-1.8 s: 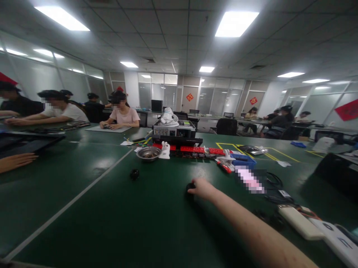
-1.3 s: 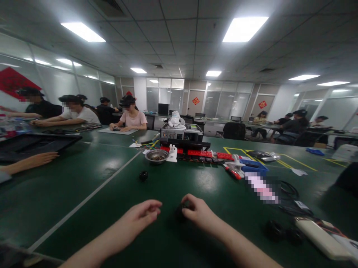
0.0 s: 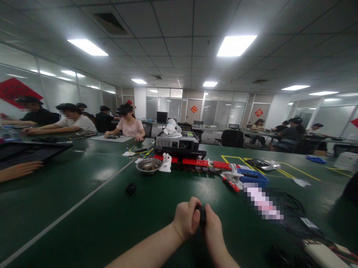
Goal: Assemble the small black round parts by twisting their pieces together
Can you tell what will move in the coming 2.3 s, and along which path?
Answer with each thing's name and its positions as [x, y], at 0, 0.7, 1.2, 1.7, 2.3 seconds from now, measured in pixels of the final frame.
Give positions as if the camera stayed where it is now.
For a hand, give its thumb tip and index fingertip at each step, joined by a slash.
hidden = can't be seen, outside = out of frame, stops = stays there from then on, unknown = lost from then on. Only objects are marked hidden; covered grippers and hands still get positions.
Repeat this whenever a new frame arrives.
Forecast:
left hand: [200, 210]/[202, 207] [195, 199]/[203, 203] [202, 214]/[202, 199] [189, 205]/[197, 221] [192, 204]/[197, 208]
right hand: [205, 203]/[201, 215] [201, 207]/[198, 209] [202, 204]/[200, 222] [194, 217]/[193, 208] [197, 211]/[195, 212]

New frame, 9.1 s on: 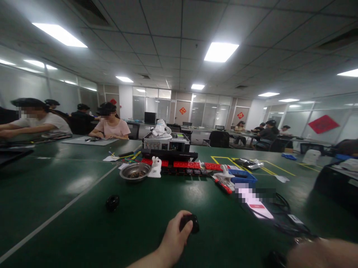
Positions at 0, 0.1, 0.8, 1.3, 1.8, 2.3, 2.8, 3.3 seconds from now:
small black round part: [190, 223] [188, 222] [175, 209] [172, 207] [170, 206] [169, 206] [189, 238] [191, 240]
left hand: [192, 220]/[193, 217] [192, 222]/[191, 213] [174, 200]/[177, 209] [168, 196]/[172, 202] [173, 202]/[171, 198] [165, 195]/[167, 196] [192, 241]/[193, 215] [188, 223]/[191, 225]

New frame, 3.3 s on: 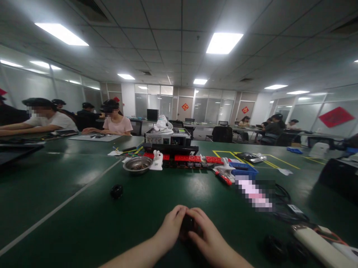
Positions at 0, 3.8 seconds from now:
small black round part: [188, 223] [181, 218]
left hand: [186, 208]/[189, 211] [196, 222]/[196, 212]

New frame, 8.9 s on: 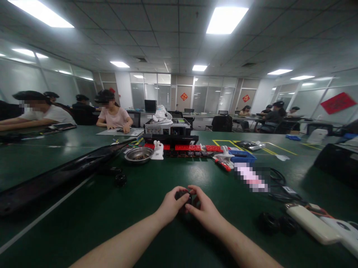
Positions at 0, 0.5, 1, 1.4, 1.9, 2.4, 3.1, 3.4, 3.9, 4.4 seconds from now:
left hand: [189, 194]/[188, 193] [193, 203]/[189, 190] [189, 196]/[187, 188] [187, 191]/[186, 188] [191, 200]/[188, 190] [187, 191]/[187, 190] [186, 191]/[185, 186] [187, 192]/[185, 187] [186, 190]/[184, 183] [187, 195]/[185, 185]
right hand: [188, 204]/[188, 187] [192, 193]/[193, 205] [193, 191]/[192, 203] [189, 200]/[190, 200] [195, 188]/[194, 207] [188, 204]/[188, 193] [188, 206]/[187, 198] [189, 201]/[189, 199] [190, 201]/[189, 197] [192, 193]/[191, 202]

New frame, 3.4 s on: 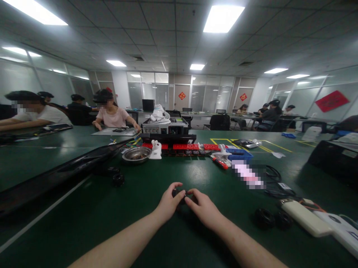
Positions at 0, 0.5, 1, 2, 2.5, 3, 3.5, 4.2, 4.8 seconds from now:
left hand: [184, 190]/[183, 185] [183, 189]/[182, 182] [185, 193]/[183, 183] [185, 195]/[183, 183] [182, 187]/[180, 183] [183, 195]/[180, 179] [182, 188]/[179, 182] [181, 187]/[181, 182] [183, 194]/[179, 179]
right hand: [186, 198]/[187, 197] [188, 199]/[187, 196] [190, 191]/[188, 200] [189, 191]/[189, 202] [186, 202]/[184, 191] [187, 194]/[189, 204] [187, 196]/[186, 194] [187, 200]/[185, 190] [188, 192]/[190, 203]

